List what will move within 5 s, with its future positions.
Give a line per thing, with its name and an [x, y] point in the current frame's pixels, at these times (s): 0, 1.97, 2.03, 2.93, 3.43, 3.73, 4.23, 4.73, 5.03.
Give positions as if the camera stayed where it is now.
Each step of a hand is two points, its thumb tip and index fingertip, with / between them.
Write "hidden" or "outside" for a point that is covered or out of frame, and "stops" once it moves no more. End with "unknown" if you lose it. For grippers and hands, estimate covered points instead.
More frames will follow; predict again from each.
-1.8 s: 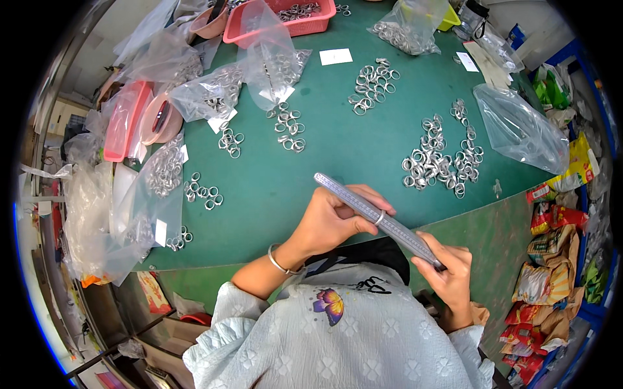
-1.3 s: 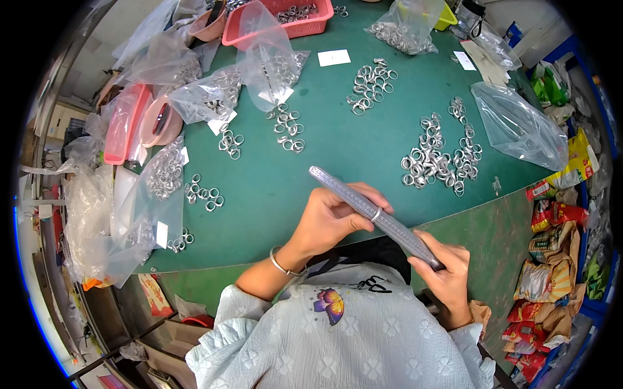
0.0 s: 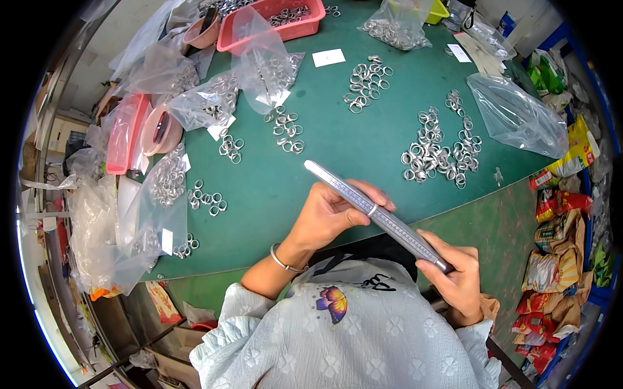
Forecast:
metal ring sizing mandrel: [380, 214] [382, 218] [381, 218] [381, 216] [372, 198] [346, 199] [339, 209] [339, 194] [346, 189]
silver ring: [373, 210] [376, 215] [376, 215] [377, 213] [362, 198] [330, 198] [235, 210] [213, 231] hidden
left hand: [372, 222]/[379, 202] [380, 232]/[385, 209] [380, 232]/[384, 209] [379, 228]/[385, 206] [359, 203]/[365, 189] [327, 203]/[333, 190] [236, 208]/[246, 201] [217, 232]/[210, 228] [202, 237]/[190, 238]
right hand: [417, 264]/[422, 231] [416, 260]/[419, 232] [416, 260]/[419, 232] [415, 257]/[418, 230] [402, 244]/[403, 219] [381, 233]/[378, 210] [375, 228]/[369, 209] [375, 214]/[369, 196] [382, 210]/[378, 193]

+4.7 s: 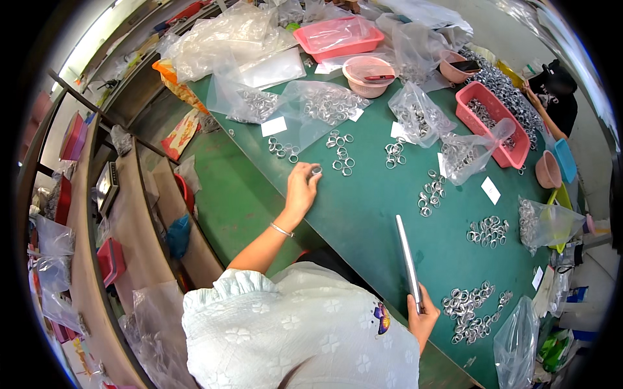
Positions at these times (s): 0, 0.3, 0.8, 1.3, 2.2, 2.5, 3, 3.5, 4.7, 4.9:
metal ring sizing mandrel: [409, 263] [416, 265] [478, 329] [470, 350] [462, 364] [462, 364] [460, 362] [468, 344] [465, 310] [459, 307]
silver ring: hidden hidden hidden hidden hidden hidden hidden hidden [474, 257] [448, 285]
left hand: [317, 175]/[317, 166] [300, 160]/[294, 150] [453, 292]/[473, 281] [464, 286]/[479, 291] [494, 300]/[500, 303] [484, 307]/[489, 309] [492, 306]/[493, 309] [472, 305]/[475, 308] [473, 255]/[477, 253] [454, 277]/[460, 277]
right hand: [410, 297]/[419, 285] [415, 300]/[425, 289] [452, 350]/[458, 346] [444, 364]/[449, 362] [438, 372]/[441, 370] [437, 371]/[439, 369] [436, 371]/[439, 368] [442, 358]/[446, 354] [438, 339]/[445, 332] [427, 334]/[438, 326]

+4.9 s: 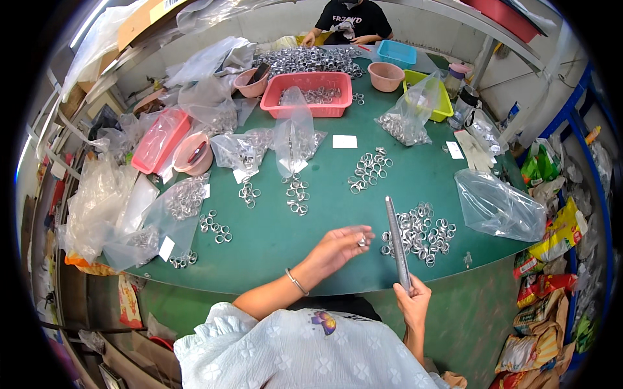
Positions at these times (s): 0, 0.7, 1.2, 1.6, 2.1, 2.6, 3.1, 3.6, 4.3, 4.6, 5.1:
metal ring sizing mandrel: [398, 243] [376, 254] [368, 256] [358, 256] [359, 259] [362, 254] [402, 246] [401, 227] [368, 214] stops
silver ring: [363, 241] [339, 215] [359, 248] [371, 268] [375, 272] [373, 265] [347, 178] hidden hidden hidden hidden
left hand: [359, 233]/[368, 225] [335, 220]/[347, 205] [355, 255]/[367, 237] [368, 278]/[377, 262] [375, 284]/[381, 267] [369, 271]/[377, 252] [353, 185]/[348, 175] [320, 210]/[317, 191] [237, 266]/[219, 256] [238, 255]/[221, 247] [177, 266]/[168, 265]
right hand: [395, 284]/[400, 270] [384, 294]/[389, 280] [381, 292]/[386, 277] [377, 293]/[385, 273] [380, 296]/[390, 276] [381, 289]/[386, 271] [403, 283]/[409, 273] [398, 263]/[400, 254] [371, 250]/[372, 241] stops

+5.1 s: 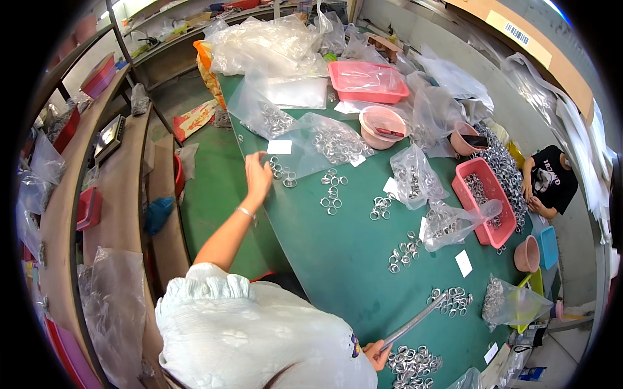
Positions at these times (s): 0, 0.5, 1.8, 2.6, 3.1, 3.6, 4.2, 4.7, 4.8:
metal ring sizing mandrel: [415, 322] [414, 327] [402, 328] [395, 342] [396, 347] [399, 344] [399, 339] stops
left hand: [269, 165]/[265, 155] [268, 152]/[268, 148] [204, 162]/[195, 158] [226, 177]/[232, 182] [226, 181]/[233, 185] [228, 182]/[236, 189] stops
right hand: [381, 341]/[391, 339] [380, 343]/[392, 341] [367, 344]/[375, 341] [359, 349]/[366, 352] [357, 353]/[370, 358] [360, 352]/[373, 355] [363, 349]/[370, 350] [367, 348]/[374, 349] unknown

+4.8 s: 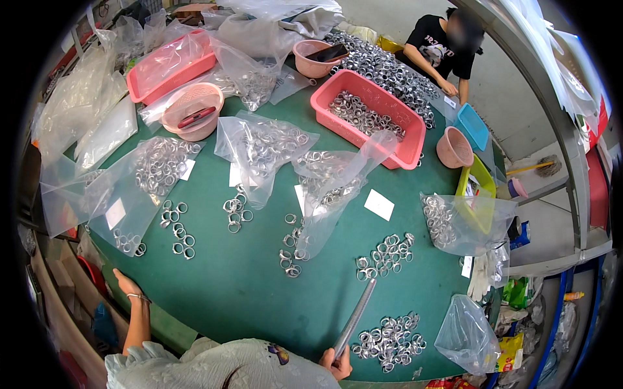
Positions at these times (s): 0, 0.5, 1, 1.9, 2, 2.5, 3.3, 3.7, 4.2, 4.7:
metal ring sizing mandrel: [355, 317] [355, 317] [355, 317] [345, 314] [345, 315] [346, 314] [347, 314] [348, 315] [356, 313] [361, 305]

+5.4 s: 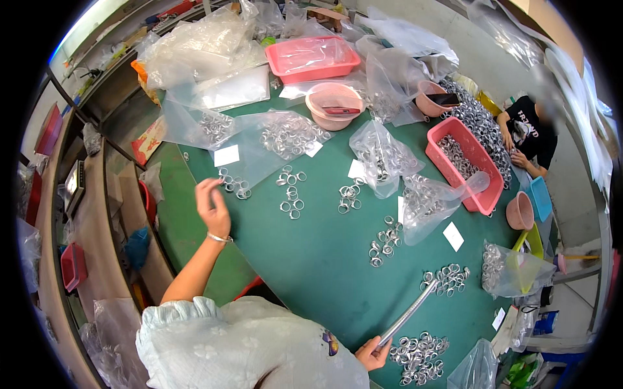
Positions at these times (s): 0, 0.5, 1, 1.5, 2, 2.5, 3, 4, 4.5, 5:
metal ring sizing mandrel: [407, 315] [413, 313] [414, 315] [376, 306] [371, 309] [413, 313] [409, 307] [392, 315] [389, 305] [392, 310]
silver ring: hidden hidden [253, 165] [294, 241] [309, 258] [470, 153] hidden hidden hidden hidden
silver ring: hidden hidden hidden hidden hidden hidden hidden [267, 146] [245, 159] [264, 143]
left hand: [216, 189]/[218, 181] [296, 134]/[293, 130] [251, 168]/[252, 160] [285, 243]/[301, 229] [301, 257]/[315, 246] [468, 144]/[465, 160] [298, 196]/[306, 187] [260, 146]/[269, 139] [236, 162]/[243, 149] [265, 152]/[268, 143]
right hand: [377, 338]/[388, 336] [382, 337]/[392, 333] [385, 338]/[395, 333] [353, 349]/[364, 334] [350, 355]/[357, 338] [381, 346]/[383, 337] [382, 338]/[383, 327] [369, 339]/[371, 327] [365, 335]/[367, 323] [365, 341]/[368, 328]

